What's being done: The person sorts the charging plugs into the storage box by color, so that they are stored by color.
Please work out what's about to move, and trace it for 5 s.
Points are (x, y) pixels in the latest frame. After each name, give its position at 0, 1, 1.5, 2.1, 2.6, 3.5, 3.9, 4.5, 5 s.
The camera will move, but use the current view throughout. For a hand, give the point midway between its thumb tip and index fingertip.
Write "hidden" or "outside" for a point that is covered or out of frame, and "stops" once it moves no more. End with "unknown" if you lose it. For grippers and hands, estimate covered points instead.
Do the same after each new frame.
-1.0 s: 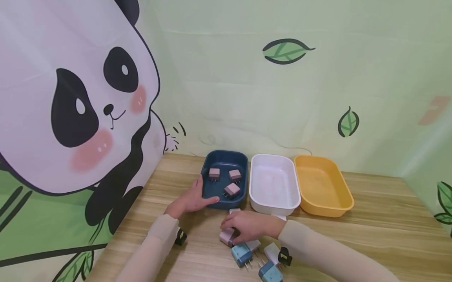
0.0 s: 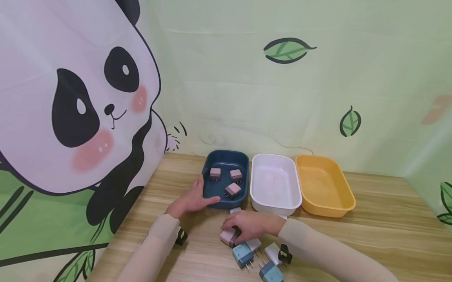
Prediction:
pink charging plug: (228, 237) (234, 231) (239, 231) (240, 223) (240, 213) (244, 194) (244, 189) (238, 185) (233, 183)
right hand: (225, 229) (229, 226) (234, 226) (235, 220) (235, 210) (238, 191) (237, 186) (233, 182) (228, 180)

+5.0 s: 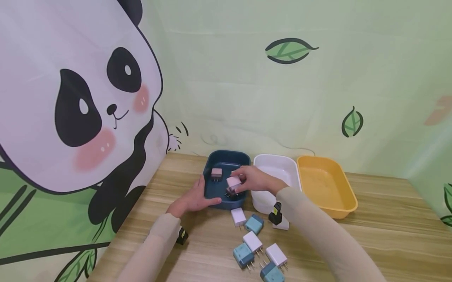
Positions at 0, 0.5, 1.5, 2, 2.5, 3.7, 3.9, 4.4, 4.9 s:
pink charging plug: (234, 183) (229, 185) (212, 192) stops
right hand: (230, 180) (225, 181) (223, 177) (233, 176) (253, 179) (285, 186) stops

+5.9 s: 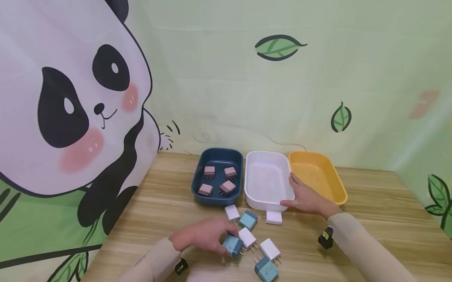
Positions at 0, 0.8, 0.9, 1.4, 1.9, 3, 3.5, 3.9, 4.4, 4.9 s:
teal charging plug: (233, 245) (233, 224) (234, 221) (237, 202) (243, 185) (252, 174) stops
left hand: (231, 238) (232, 217) (232, 215) (236, 197) (241, 182) (249, 171) stops

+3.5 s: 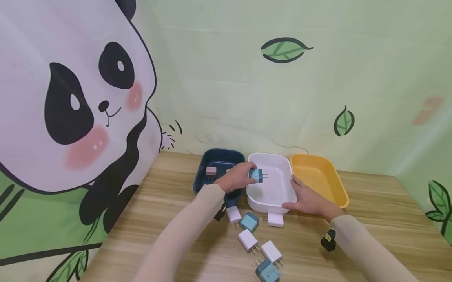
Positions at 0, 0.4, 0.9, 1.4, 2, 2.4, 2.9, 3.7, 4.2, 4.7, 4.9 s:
left hand: (252, 173) (252, 173) (252, 171) (253, 170) (248, 170) (249, 181) (256, 206) (266, 253) (266, 260) (264, 263) (264, 263)

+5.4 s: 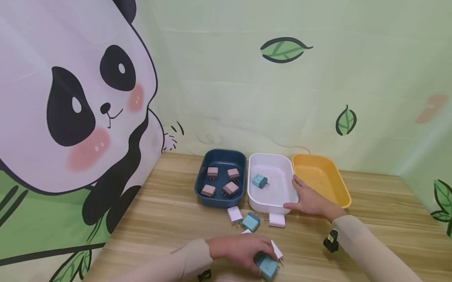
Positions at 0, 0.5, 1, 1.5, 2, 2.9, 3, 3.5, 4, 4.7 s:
teal charging plug: (267, 266) (265, 237) (260, 217) (259, 200) (260, 191) (263, 191) (263, 191) (262, 191) (263, 191) (266, 199)
left hand: (263, 256) (263, 232) (259, 210) (256, 196) (257, 187) (260, 186) (260, 186) (259, 187) (259, 187) (255, 193)

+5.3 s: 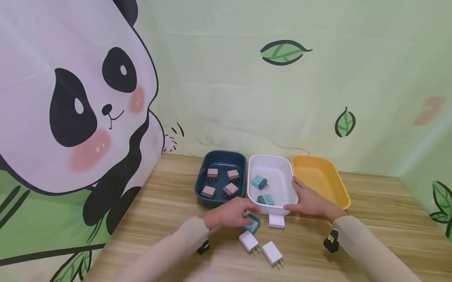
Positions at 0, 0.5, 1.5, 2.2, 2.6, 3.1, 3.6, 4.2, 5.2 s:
teal charging plug: (251, 224) (251, 223) (251, 224) (251, 223) (251, 220) (254, 218) (255, 206) (260, 191) (269, 188)
left hand: (252, 212) (248, 215) (248, 217) (249, 216) (250, 214) (252, 211) (253, 200) (258, 187) (266, 184)

